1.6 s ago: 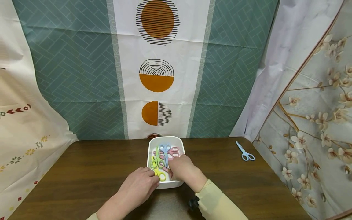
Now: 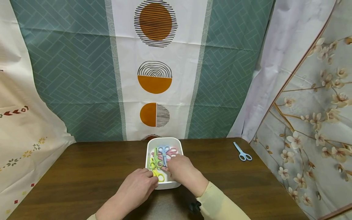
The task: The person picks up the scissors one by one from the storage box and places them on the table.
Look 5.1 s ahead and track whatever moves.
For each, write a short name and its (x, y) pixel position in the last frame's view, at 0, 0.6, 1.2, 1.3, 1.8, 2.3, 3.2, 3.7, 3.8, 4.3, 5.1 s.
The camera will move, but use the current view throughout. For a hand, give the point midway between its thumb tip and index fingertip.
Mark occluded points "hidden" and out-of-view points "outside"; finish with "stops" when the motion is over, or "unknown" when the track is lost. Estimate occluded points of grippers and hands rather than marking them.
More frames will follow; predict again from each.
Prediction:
pink scissors: (167, 170) (169, 169) (172, 166) (172, 165) (178, 162) (185, 161) (197, 160) (199, 163) (199, 163) (200, 165) (200, 167)
right hand: (171, 173) (174, 173) (178, 171) (179, 171) (183, 168) (185, 165) (199, 167) (202, 170) (201, 170) (202, 174) (203, 174)

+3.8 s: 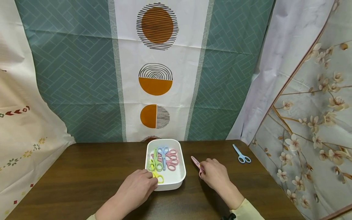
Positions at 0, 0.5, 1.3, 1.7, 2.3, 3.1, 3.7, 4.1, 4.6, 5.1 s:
pink scissors: (199, 165) (199, 167) (200, 169) (200, 169) (200, 169) (201, 169) (203, 167) (205, 165) (208, 163) (212, 160)
right hand: (201, 172) (202, 176) (202, 176) (201, 182) (198, 187) (197, 188) (199, 185) (201, 183) (203, 179) (206, 174)

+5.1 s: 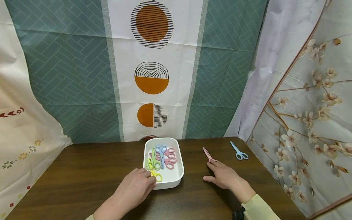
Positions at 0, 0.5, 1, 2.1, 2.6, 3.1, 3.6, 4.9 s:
pink scissors: (210, 157) (216, 154) (221, 152) (227, 150) stops

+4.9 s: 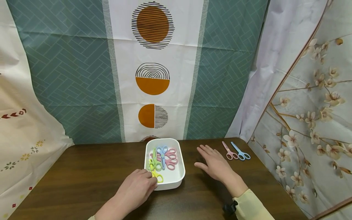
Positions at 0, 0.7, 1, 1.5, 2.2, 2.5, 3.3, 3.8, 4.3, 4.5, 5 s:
right hand: (195, 157) (186, 157) unknown

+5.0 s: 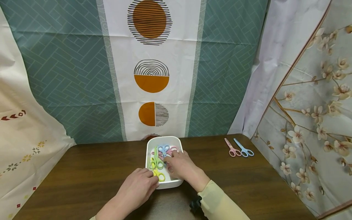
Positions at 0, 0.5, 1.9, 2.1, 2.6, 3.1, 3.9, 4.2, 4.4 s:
pink scissors: (166, 160) (166, 159) (176, 156) (179, 153) (186, 152) (195, 151) (198, 159) (198, 161) (199, 162)
right hand: (165, 167) (166, 167) (178, 165) (179, 162) (185, 160) (194, 159) (197, 167) (197, 169) (197, 170)

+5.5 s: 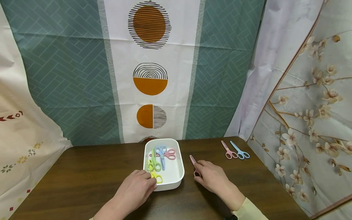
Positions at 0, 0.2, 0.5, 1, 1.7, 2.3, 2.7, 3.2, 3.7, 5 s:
pink scissors: (195, 165) (196, 165) (196, 165) (197, 164) (206, 157) (213, 152) (216, 151) stops
right hand: (193, 174) (194, 177) (194, 184) (193, 183) (200, 172) (205, 165) (208, 162) (210, 161) (210, 161) (197, 155)

